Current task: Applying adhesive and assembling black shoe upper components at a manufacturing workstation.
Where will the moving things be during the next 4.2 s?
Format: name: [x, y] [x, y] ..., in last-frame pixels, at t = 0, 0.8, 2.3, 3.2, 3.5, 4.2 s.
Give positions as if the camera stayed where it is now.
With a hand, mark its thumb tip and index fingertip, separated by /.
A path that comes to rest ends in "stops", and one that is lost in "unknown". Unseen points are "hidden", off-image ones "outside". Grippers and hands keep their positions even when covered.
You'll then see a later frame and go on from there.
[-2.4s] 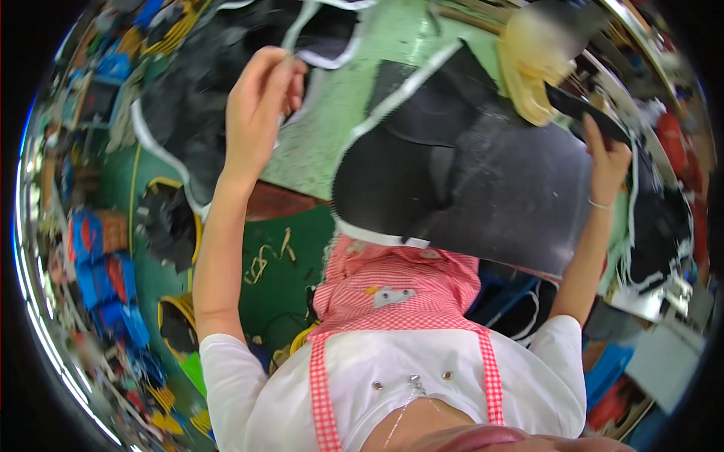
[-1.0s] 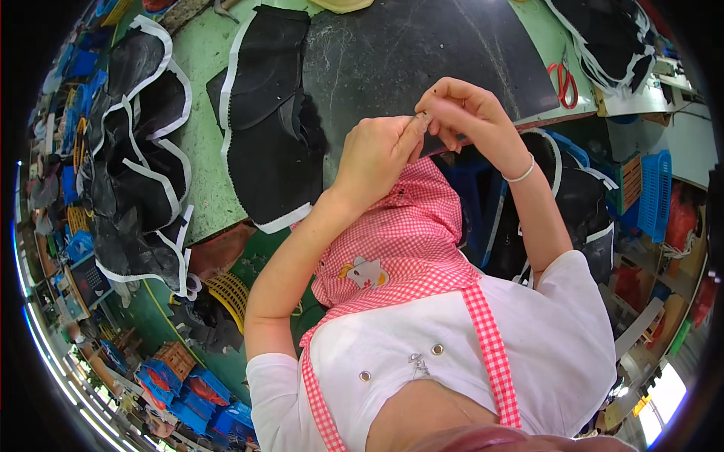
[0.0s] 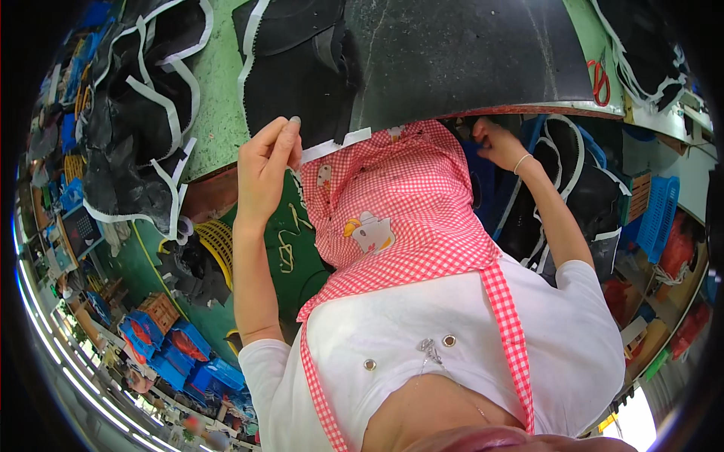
black shoe upper with white trim: [296, 70] [296, 70] [308, 58] [309, 62] stops
left hand: [299, 123]/[299, 153] [286, 135]/[297, 159] [306, 59]/[312, 35] [340, 42]/[342, 15] stops
right hand: [478, 151]/[469, 128] [465, 144]/[474, 146] [552, 64]/[541, 57] outside outside outside

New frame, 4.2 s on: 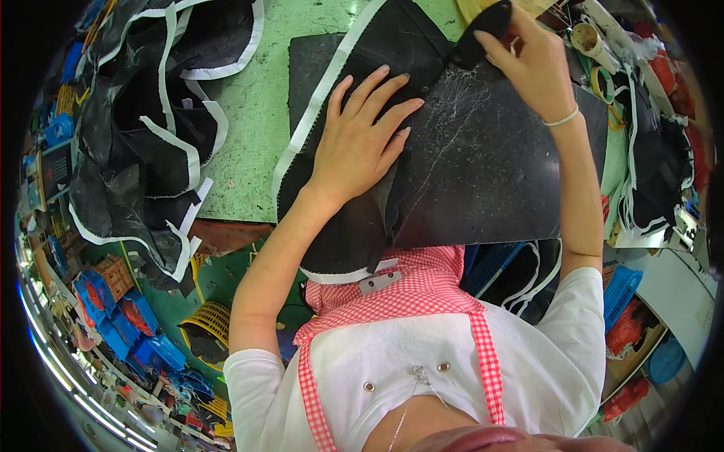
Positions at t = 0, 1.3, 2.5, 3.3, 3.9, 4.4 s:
black glue brush: [481, 35] [480, 80] [417, 43] [465, 80] [507, 57] [372, 79]
left hand: [403, 131]/[419, 102] [393, 121]/[392, 110] [378, 165]/[372, 132] [352, 151]/[338, 139] [387, 214]/[388, 169] [393, 217]/[397, 177]
right hand: [483, 30]/[497, 10] [484, 77]/[471, 65] [420, 55]/[406, 48] [458, 82]/[472, 77] [508, 59]/[511, 60] [378, 86]/[376, 71]

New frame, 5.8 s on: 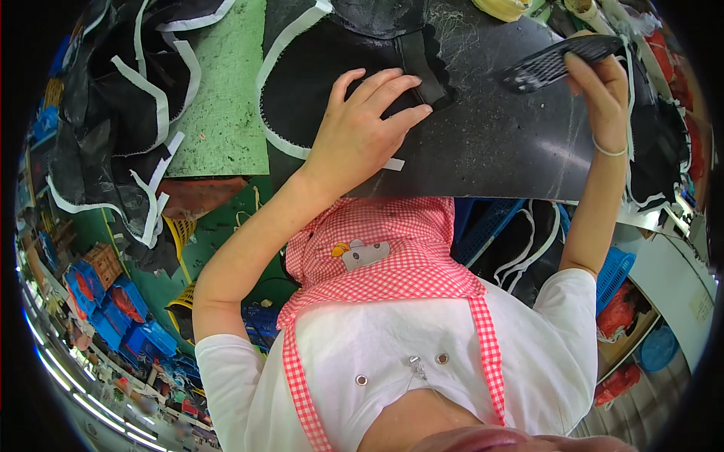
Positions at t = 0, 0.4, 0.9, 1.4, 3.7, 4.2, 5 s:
black glue brush: [559, 62] [510, 73] [461, 52] [451, 76] [315, 121] [334, 131] [253, 137]
black shoe upper with white trim: [345, 62] [347, 62] [347, 63] [359, 63] [372, 53] [366, 52] [358, 44]
left hand: [397, 127]/[424, 108] [396, 130]/[425, 111] [398, 131]/[395, 114] [403, 139]/[388, 117] [280, 138]/[247, 92] [269, 142]/[251, 109] [274, 143]/[251, 96]
right hand: [568, 60]/[560, 47] [505, 77]/[507, 59] [465, 56]/[464, 36] [466, 83]/[456, 62] [366, 69]/[341, 65] [414, 97]/[375, 95] [296, 103]/[276, 102]

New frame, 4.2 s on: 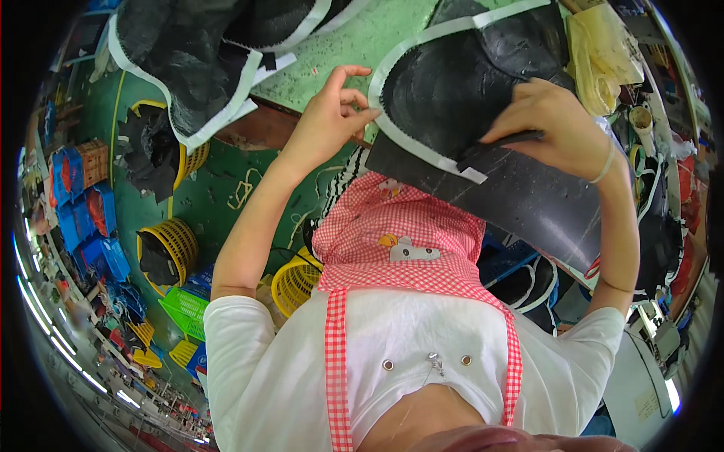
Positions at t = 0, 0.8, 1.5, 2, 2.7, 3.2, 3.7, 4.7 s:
black glue brush: [503, 140] [414, 102] [620, 109] stops
black shoe upper with white trim: [469, 81] [467, 71] [468, 82] hidden outside stops
stack of black shoe uppers with white trim: hidden hidden hidden hidden [642, 194] [641, 222] [653, 292] [636, 312]
left hand: [373, 113]/[368, 75] [372, 117]/[369, 63] [524, 16]/[513, 10] unknown
right hand: [519, 141]/[496, 125] [432, 94]/[416, 83] [621, 107]/[609, 122] [612, 184]/[610, 184] [632, 217]/[652, 216] [610, 222]/[623, 217] [668, 294]/[674, 283] [663, 296]/[666, 281]

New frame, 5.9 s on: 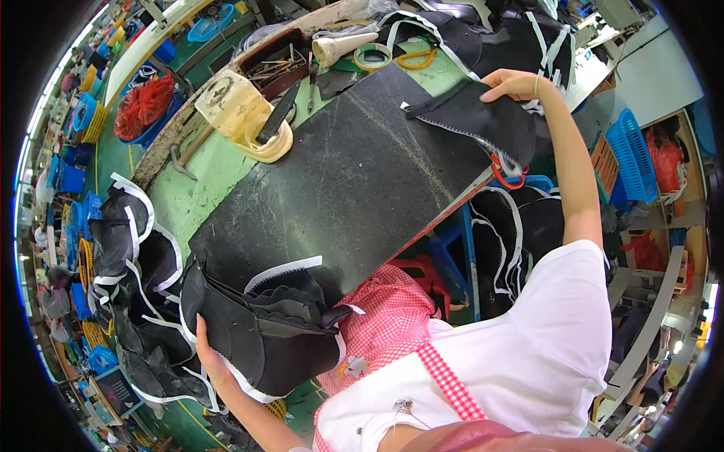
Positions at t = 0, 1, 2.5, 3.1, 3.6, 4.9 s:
stack of black shoe uppers with white trim: [266, 328] [248, 349] [233, 295] [256, 311] [280, 300] [256, 294]
black shoe upper with white stitched edge: [481, 116] [512, 70] [287, 285] [291, 253] [266, 237] [314, 265]
left hand: [199, 317]/[210, 304] [170, 335]/[183, 317] [110, 219]/[133, 196] [235, 301]/[226, 291] [255, 305]/[252, 282] [214, 302]/[211, 290]
right hand: [478, 88]/[477, 92] [484, 8]/[481, 6] [205, 295]/[178, 222] [295, 218]/[262, 205] [251, 193]/[243, 185] [288, 241]/[293, 224]

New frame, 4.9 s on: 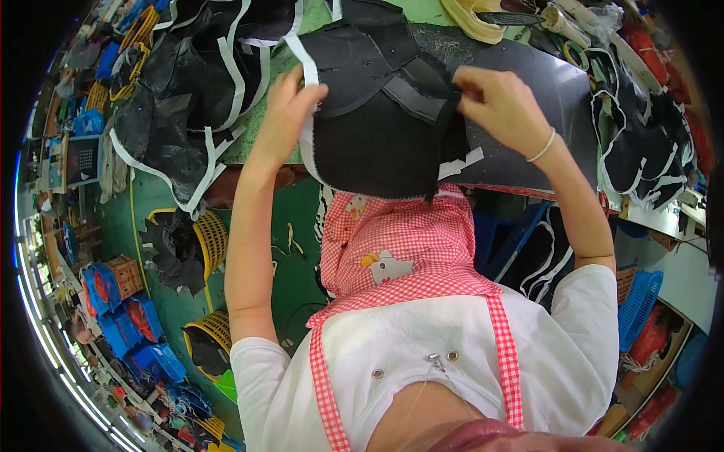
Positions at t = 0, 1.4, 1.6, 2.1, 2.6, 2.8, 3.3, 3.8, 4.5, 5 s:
black glue brush: [509, 18] [507, 19] [531, 26] [428, 4] [361, 2] [400, 10] [417, 29] [479, 6] [419, 9] [375, 34]
stack of black shoe uppers with white trim: [373, 113] [379, 94] [379, 95] [378, 96] [380, 94] [383, 91] [386, 94] [389, 95] [376, 89] [378, 97]
left hand: [326, 84]/[318, 77] [399, 121]/[391, 76] [402, 122]/[393, 75] [414, 123]/[395, 79] [411, 125]/[398, 75] [415, 125]/[398, 79] [415, 128]/[402, 90] [407, 120]/[397, 89] [405, 163]/[410, 114] [409, 170]/[413, 117]
right hand: [458, 98]/[466, 92] [522, 22]/[528, 26] [544, 20]/[540, 22] [428, 11]/[428, 2] [382, 0]/outside [409, 14]/[406, 13] [425, 37]/[404, 37] [492, 20]/[490, 22] [435, 15]/[432, 17] [388, 40]/[383, 34]

